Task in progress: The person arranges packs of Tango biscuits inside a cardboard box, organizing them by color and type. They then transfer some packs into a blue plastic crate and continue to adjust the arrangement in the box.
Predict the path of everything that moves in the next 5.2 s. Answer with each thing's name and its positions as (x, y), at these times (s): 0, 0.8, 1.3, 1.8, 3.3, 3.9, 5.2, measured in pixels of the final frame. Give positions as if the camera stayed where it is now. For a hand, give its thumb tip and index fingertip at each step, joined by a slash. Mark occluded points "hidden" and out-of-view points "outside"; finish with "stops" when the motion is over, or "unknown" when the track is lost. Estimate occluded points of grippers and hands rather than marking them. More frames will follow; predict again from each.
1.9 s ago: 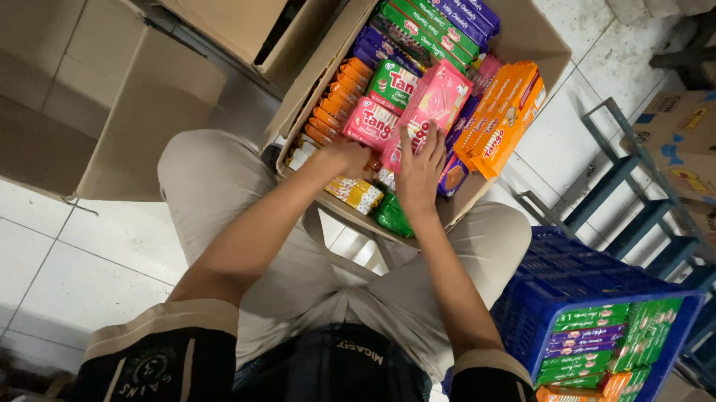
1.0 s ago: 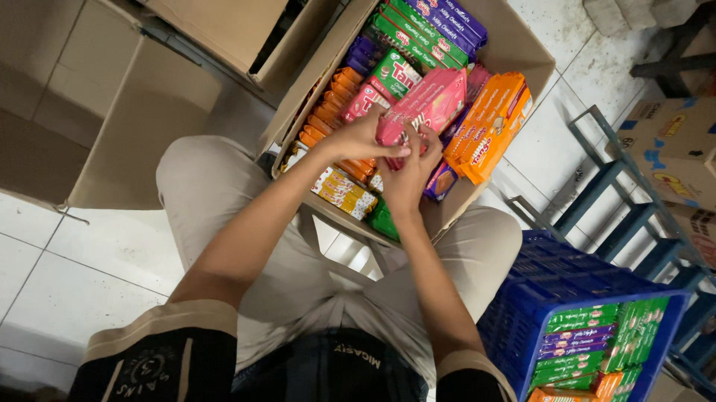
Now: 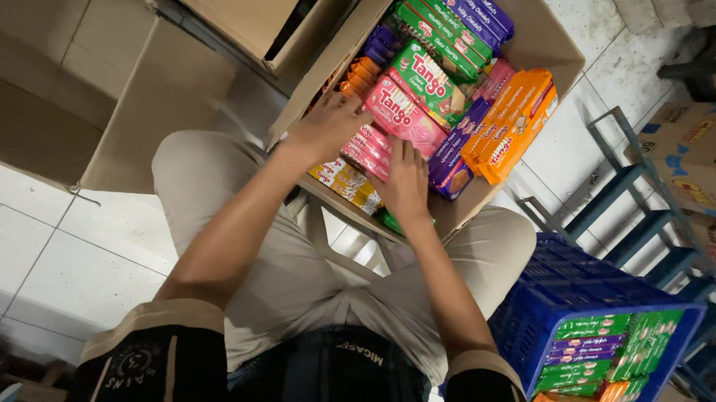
pink Tango wafer stack: (403, 116) (403, 116) (400, 115) (398, 118) (387, 82) (383, 102) (376, 118)
green Tango wafer stack: (427, 83) (427, 83) (427, 83) (427, 83) (427, 83) (427, 83) (393, 76)
left hand: (336, 150)/(373, 126) (359, 164)/(368, 140) (371, 190)/(376, 140) (367, 210)/(374, 143) (374, 114)/(359, 82) (382, 122)/(381, 93) (374, 141)/(383, 115)
right hand: (368, 184)/(390, 144) (395, 159)/(400, 132) (399, 159)/(420, 128) (404, 166)/(428, 133) (386, 141)/(409, 116) (379, 155)/(387, 120) (393, 122)/(425, 90)

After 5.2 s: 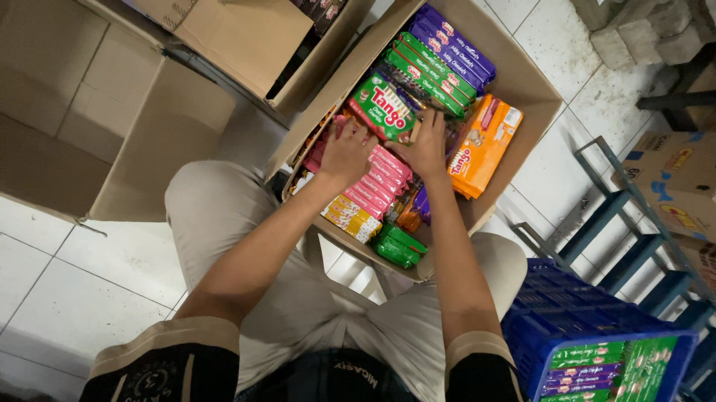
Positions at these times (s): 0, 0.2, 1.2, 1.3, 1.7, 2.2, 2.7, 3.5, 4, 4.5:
orange Tango wafer stack: (483, 145) (483, 145) (483, 145) (483, 145) (480, 139) (489, 145) (418, 137) (393, 225) (416, 200) (409, 96)
left hand: (370, 170)/(378, 145) (370, 170)/(377, 144) (379, 172)/(388, 139) (377, 169)/(386, 138) (372, 168)/(384, 136) (420, 173)/(409, 127) (419, 145)/(411, 126) (399, 235)/(405, 216) (401, 123)/(410, 152) (384, 147)/(372, 128)
right hand: (388, 152)/(417, 122) (390, 145)/(411, 127) (395, 153)/(405, 129) (424, 142)/(433, 128) (464, 142)/(494, 148) (445, 169)/(495, 162) (403, 184)/(419, 171) (412, 231)/(419, 177) (433, 223)/(433, 175) (409, 135)/(434, 100)

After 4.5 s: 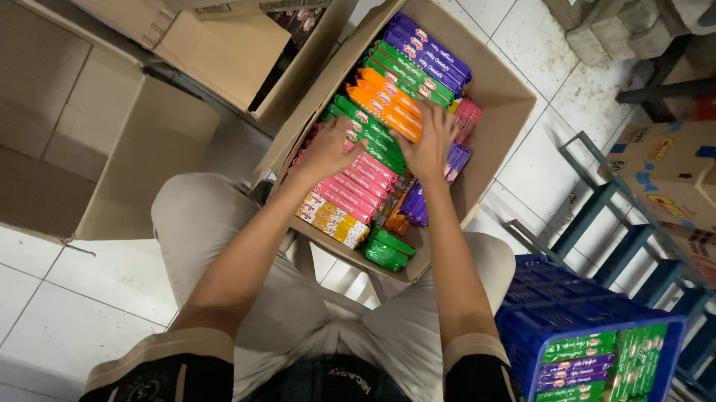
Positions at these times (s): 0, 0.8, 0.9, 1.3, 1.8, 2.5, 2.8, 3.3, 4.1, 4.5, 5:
purple Tango wafer stack: (439, 182) (439, 182) (439, 182) (439, 182) (443, 183) (412, 192) (411, 189) stops
left hand: (367, 155)/(354, 137) (357, 180)/(366, 146) (354, 182)/(364, 147) (355, 183)/(364, 147) (355, 181)/(366, 145) (359, 183)/(367, 146) (395, 219)/(416, 193) (392, 222)/(410, 194) (405, 215)/(407, 191) (427, 227)/(432, 209) (507, 273)/(514, 255)
right hand: (392, 142)/(412, 107) (409, 132)/(443, 112) (424, 141)/(466, 124) (415, 146)/(433, 118) (410, 195)/(455, 174) (386, 210)/(423, 178) (396, 222)/(420, 181) (414, 248)/(435, 206) outside outside outside

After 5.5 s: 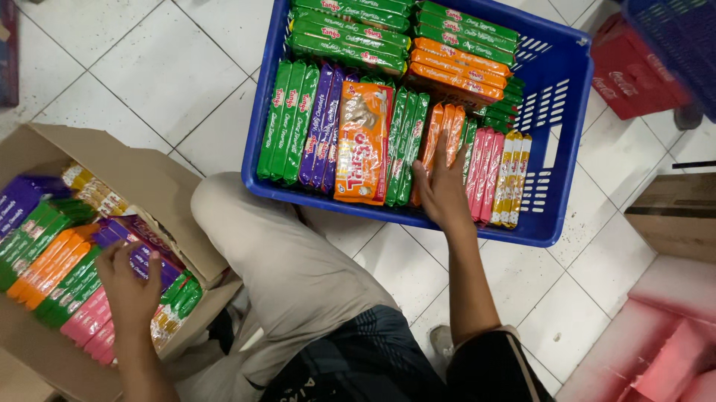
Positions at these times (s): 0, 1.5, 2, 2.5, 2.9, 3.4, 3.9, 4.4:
orange Tango wafer stack: (440, 145) (100, 331) (55, 315) (57, 314) (36, 316) (49, 314) (55, 308) (53, 314)
green Tango wafer stack: hidden hidden hidden hidden hidden (401, 145) (409, 140) (485, 95)
left hand: (157, 261)/(141, 248) (113, 373)/(105, 334) (69, 331)/(76, 322) (76, 326)/(51, 327) (60, 335)/(13, 338) (52, 361)/(35, 354) (100, 331)/(68, 316) (94, 327)/(52, 344)
right hand: (418, 166)/(448, 136) (217, 338)/(201, 288) (170, 317)/(165, 276) (216, 216)/(220, 189) (399, 152)/(412, 121) (395, 164)/(408, 136) (394, 168)/(417, 137) (471, 192)/(525, 128)

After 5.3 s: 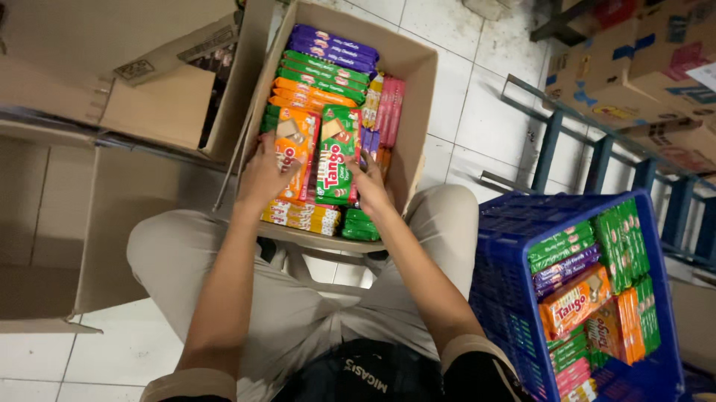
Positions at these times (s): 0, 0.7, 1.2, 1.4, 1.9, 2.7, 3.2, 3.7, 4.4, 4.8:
orange Tango wafer pack: (575, 303) (575, 303) (575, 303) (575, 298) (588, 342) (560, 319) stops
green Tango wafer stack: (590, 327) (590, 327) (590, 327) (590, 327) (590, 327) (593, 305) (585, 319) (596, 259) (379, 154) (402, 146)
left hand: (298, 172)/(275, 141) (327, 178)/(298, 128) (332, 179)/(310, 145) (335, 180)/(311, 148) (331, 181)/(314, 151) (326, 182)/(305, 148) (324, 182)/(298, 145) (327, 171)/(306, 142) (352, 192)/(330, 141) (372, 193)/(359, 166)
right hand: (342, 163)/(348, 160) (467, 237)/(471, 219) (641, 344)/(670, 351) (581, 322)/(606, 326) (606, 375)/(603, 371) (579, 311)/(601, 306) (592, 337)/(613, 328) (626, 322)/(608, 301) (367, 203)/(395, 168) (404, 178)/(427, 154)

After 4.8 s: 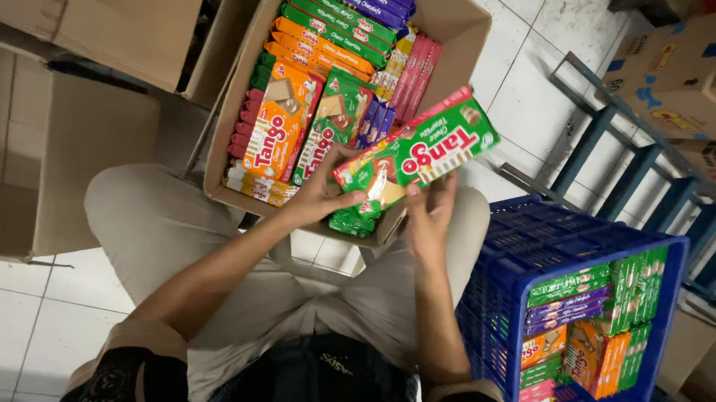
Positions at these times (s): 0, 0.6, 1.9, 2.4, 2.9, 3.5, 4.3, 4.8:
green Tango wafer stack: (331, 125) (331, 125) (331, 125) (335, 129) (395, 77) (412, 51) (416, 48) (407, 57)
green Tango wafer stack: (416, 154) (412, 142) (388, 152) (378, 158) stops
left hand: (366, 208)/(359, 166) (377, 215)/(376, 184) (348, 158)/(331, 130) (325, 161)/(320, 136) (304, 134)/(278, 89) (303, 136)/(278, 89) (303, 145)/(278, 94) (302, 146)/(278, 97)
right hand: (411, 191)/(446, 162) (399, 157)/(433, 124) (361, 152)/(388, 136) (335, 148)/(356, 145) (387, 86)/(413, 77) (409, 37)/(452, 22) (406, 61)/(454, 41) (393, 50)/(437, 26)

